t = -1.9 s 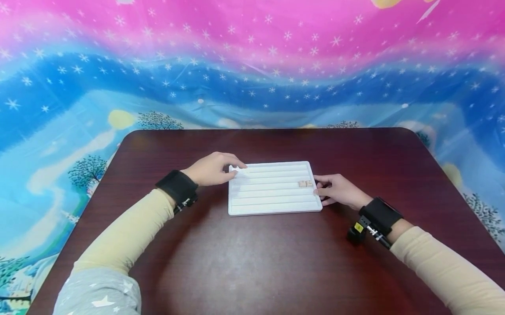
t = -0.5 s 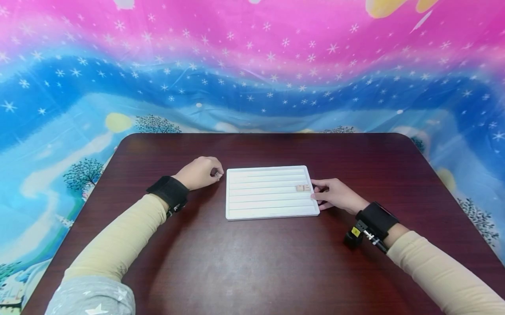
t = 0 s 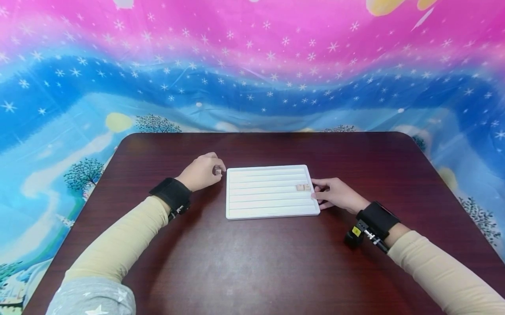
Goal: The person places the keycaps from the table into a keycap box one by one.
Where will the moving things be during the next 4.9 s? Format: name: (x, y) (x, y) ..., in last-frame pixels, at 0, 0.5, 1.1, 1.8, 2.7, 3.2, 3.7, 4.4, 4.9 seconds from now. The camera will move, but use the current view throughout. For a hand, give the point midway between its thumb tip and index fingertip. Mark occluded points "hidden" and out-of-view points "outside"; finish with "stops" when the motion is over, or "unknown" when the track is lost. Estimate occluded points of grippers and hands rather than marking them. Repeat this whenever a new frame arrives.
beige keycap: (219, 171) (224, 173) (234, 176) (245, 177) (262, 179) (269, 182) (284, 183) hidden hidden
left hand: (224, 174) (231, 174) (237, 176) (249, 178) (266, 181) (273, 183) (286, 183) (293, 187) (296, 187)

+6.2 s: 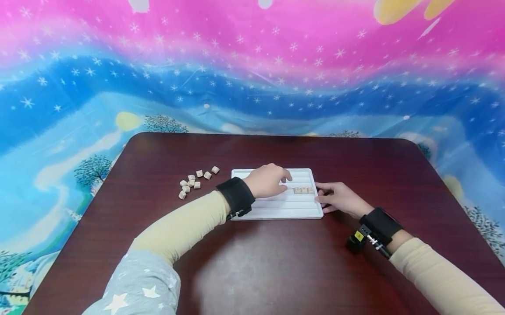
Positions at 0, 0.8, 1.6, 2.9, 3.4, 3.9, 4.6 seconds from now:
beige keycap: (197, 185) hidden (196, 184) (205, 180) (211, 181) (220, 180) (237, 182)
left hand: (291, 185) (240, 171) (204, 184) (209, 181) (216, 183) (225, 183) (241, 184)

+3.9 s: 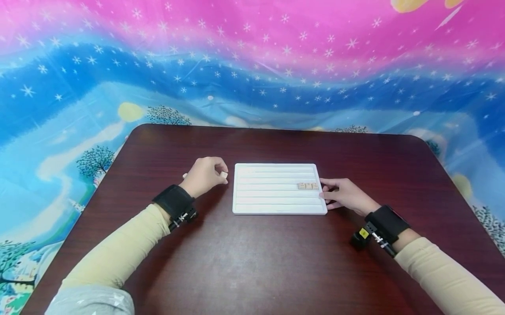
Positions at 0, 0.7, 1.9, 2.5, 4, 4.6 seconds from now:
beige keycap: (224, 175) (241, 177) (264, 177) (272, 180) (289, 183) hidden
left hand: (229, 178) (245, 179) (269, 180) (277, 182) (291, 184) (296, 186)

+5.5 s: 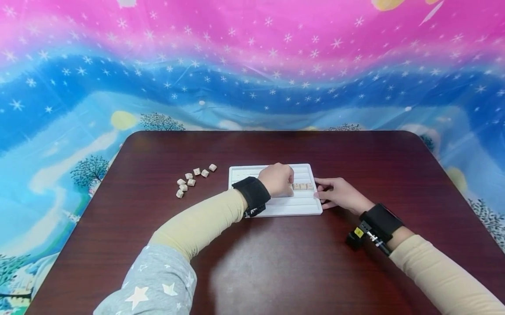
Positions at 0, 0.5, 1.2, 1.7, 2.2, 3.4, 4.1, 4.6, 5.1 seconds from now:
beige keycap: (204, 173) (204, 173) (204, 173) (204, 173) (204, 173) hidden (215, 173) (220, 171) (232, 173)
left hand: (293, 189) (289, 184) (261, 187) (228, 171) (208, 171) (211, 170) (220, 172) (225, 171) (238, 172)

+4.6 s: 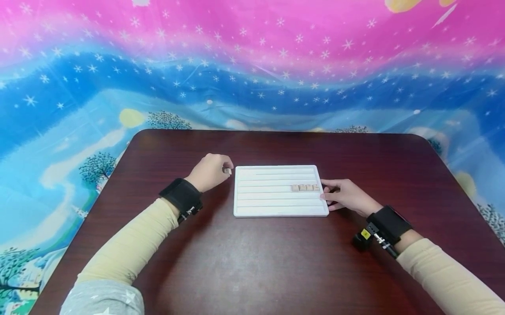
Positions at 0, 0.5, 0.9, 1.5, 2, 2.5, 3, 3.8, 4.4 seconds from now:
beige keycap: (227, 171) (240, 172) (250, 176) (269, 180) (276, 183) (283, 186) hidden hidden hidden
left hand: (232, 171) (245, 172) (254, 177) (273, 183) (279, 184) (286, 187) (290, 189) stops

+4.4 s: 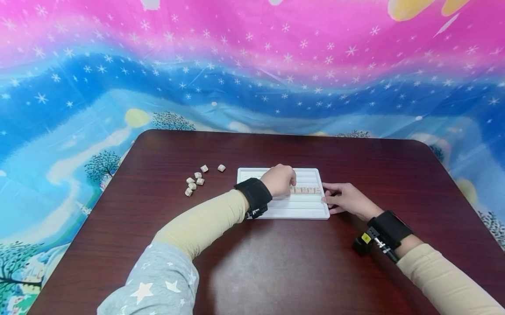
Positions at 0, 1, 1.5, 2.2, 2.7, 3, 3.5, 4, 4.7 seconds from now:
beige keycap: (222, 168) (222, 168) (222, 168) (222, 168) (223, 167) (222, 168) (226, 171) (234, 175) (242, 177)
left hand: (293, 188) (262, 170) (232, 166) (227, 167) (226, 166) (224, 167) (229, 170) (238, 174) (246, 178)

